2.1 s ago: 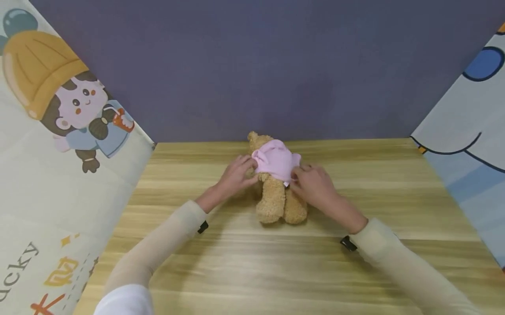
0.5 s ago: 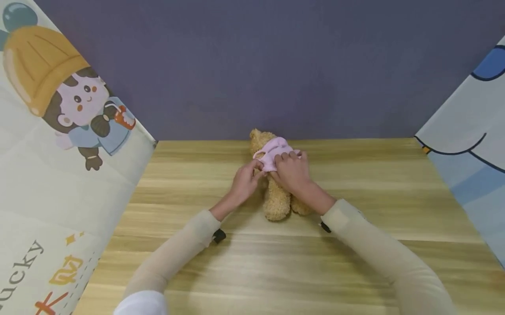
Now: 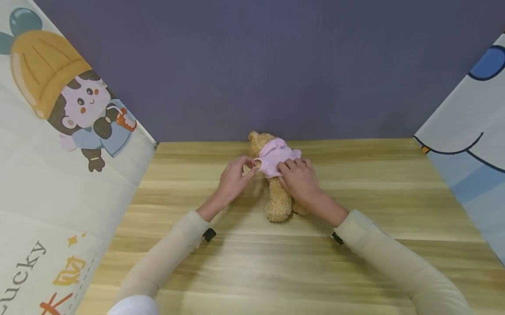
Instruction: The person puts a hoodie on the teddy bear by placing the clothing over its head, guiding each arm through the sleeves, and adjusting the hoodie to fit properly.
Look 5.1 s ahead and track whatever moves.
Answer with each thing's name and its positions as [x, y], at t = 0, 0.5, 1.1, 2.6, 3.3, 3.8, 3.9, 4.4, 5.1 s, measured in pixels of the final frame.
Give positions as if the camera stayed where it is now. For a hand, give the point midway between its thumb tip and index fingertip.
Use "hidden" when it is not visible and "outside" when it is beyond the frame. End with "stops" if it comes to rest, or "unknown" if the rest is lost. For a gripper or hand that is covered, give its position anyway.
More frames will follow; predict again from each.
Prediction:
tan teddy bear: [277, 178] [276, 177] [277, 171] [255, 173] [253, 172] stops
small pink hoodie: [276, 157] [274, 161] [273, 152] [257, 163] [254, 159] [250, 155] [249, 155] [243, 155] [249, 159]
left hand: [259, 168] [251, 158] [249, 159] [246, 180] [249, 178] [243, 173] [241, 173] [239, 177] [242, 178]
right hand: [281, 171] [278, 182] [263, 161] [272, 181] [274, 173] [274, 169] [273, 163] [261, 160] [273, 170]

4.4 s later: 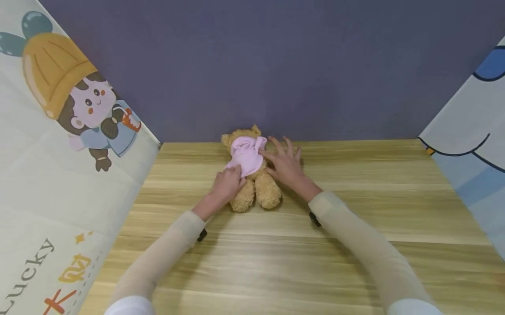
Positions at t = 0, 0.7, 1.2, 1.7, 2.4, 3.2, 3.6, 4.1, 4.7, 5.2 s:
tan teddy bear: [251, 170] [254, 170] [255, 170] [254, 172] [260, 171] [255, 173] [256, 174] [258, 171] [259, 168] [267, 168]
small pink hoodie: [247, 155] [252, 159] [253, 158] [254, 159] [264, 153] [257, 158] [259, 159] [259, 158] [260, 154] [265, 154]
left hand: [243, 176] [246, 178] [246, 179] [244, 182] [270, 164] [268, 161] [270, 164] [237, 165] [236, 154] [238, 156]
right hand: [265, 159] [276, 169] [272, 159] [276, 159] [284, 162] [282, 167] [284, 166] [285, 168] [285, 162] [293, 160]

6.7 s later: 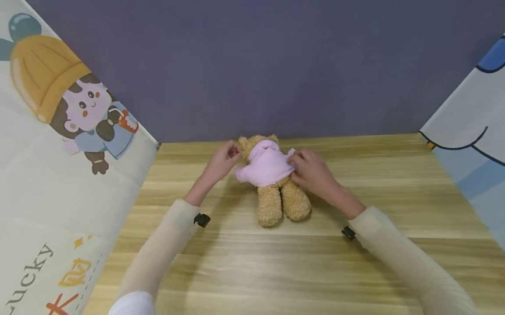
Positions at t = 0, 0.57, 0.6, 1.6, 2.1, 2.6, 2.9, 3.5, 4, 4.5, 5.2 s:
tan teddy bear: [272, 179] [261, 183] [261, 184] [259, 180] [261, 179] [271, 177] [273, 175] [280, 171] [283, 169] [293, 166] [293, 165]
small pink hoodie: [266, 165] [259, 173] [259, 173] [256, 169] [257, 170] [268, 166] [268, 162] [283, 159] [280, 157] [290, 160] [289, 155]
left hand: [245, 154] [257, 146] [257, 146] [252, 148] [254, 143] [234, 157] [253, 173] [272, 168] [272, 167] [285, 165] [284, 164]
right hand: [292, 168] [275, 190] [276, 191] [273, 186] [284, 180] [293, 176] [284, 170] [288, 167] [292, 166] [300, 168] [303, 161]

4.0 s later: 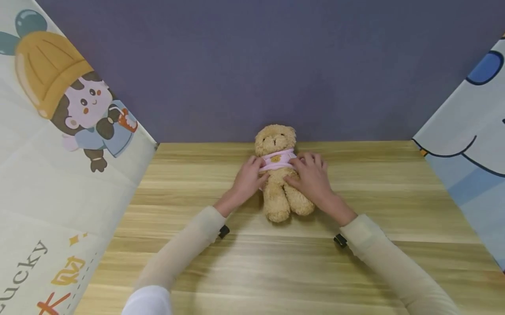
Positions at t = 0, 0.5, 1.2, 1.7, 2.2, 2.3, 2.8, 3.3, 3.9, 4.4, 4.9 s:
tan teddy bear: [280, 172] [290, 170] [290, 169] [287, 163] [295, 154] [298, 154] [296, 156] [296, 163] [296, 160] [292, 164] [295, 157]
small pink hoodie: [278, 161] [287, 164] [287, 160] [285, 157] [289, 149] [287, 148] [288, 151] [285, 158] [289, 155] [285, 160] [287, 153]
left hand: [270, 171] [283, 169] [281, 168] [273, 164] [273, 163] [276, 160] [281, 162] [266, 165] [275, 159] [260, 158] [266, 155]
right hand: [289, 170] [297, 172] [300, 166] [296, 164] [302, 159] [295, 155] [286, 153] [288, 161] [293, 163] [292, 168] [294, 160]

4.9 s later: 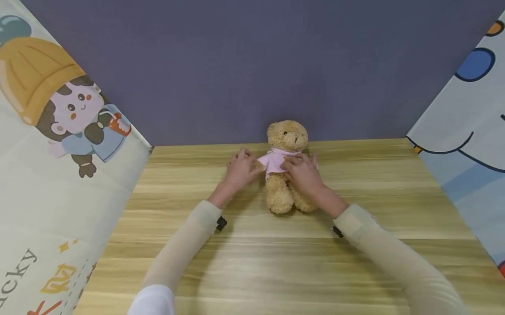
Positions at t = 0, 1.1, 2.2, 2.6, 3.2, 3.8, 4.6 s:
tan teddy bear: [286, 167] [283, 176] [264, 171] [261, 175] [260, 176] [253, 189] [249, 185]
small pink hoodie: [279, 163] [277, 172] [261, 165] [260, 169] [261, 168] [249, 180] [250, 178]
left hand: [258, 164] [253, 172] [240, 175] [238, 178] [280, 167] [274, 181] [228, 175]
right hand: [285, 172] [266, 170] [276, 176] [288, 180] [285, 171] [277, 193] [285, 180]

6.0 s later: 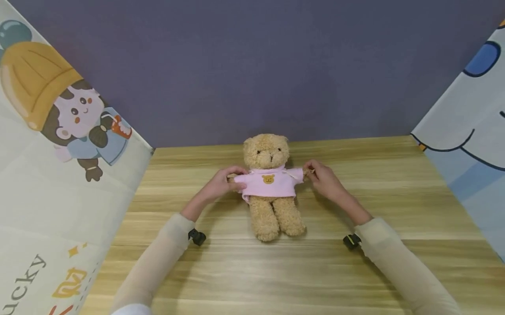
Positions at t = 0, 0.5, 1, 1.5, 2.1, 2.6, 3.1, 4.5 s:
right hand: [309, 170] [301, 175] [301, 173] [295, 177] [298, 175] [295, 178] [295, 174] [292, 187]

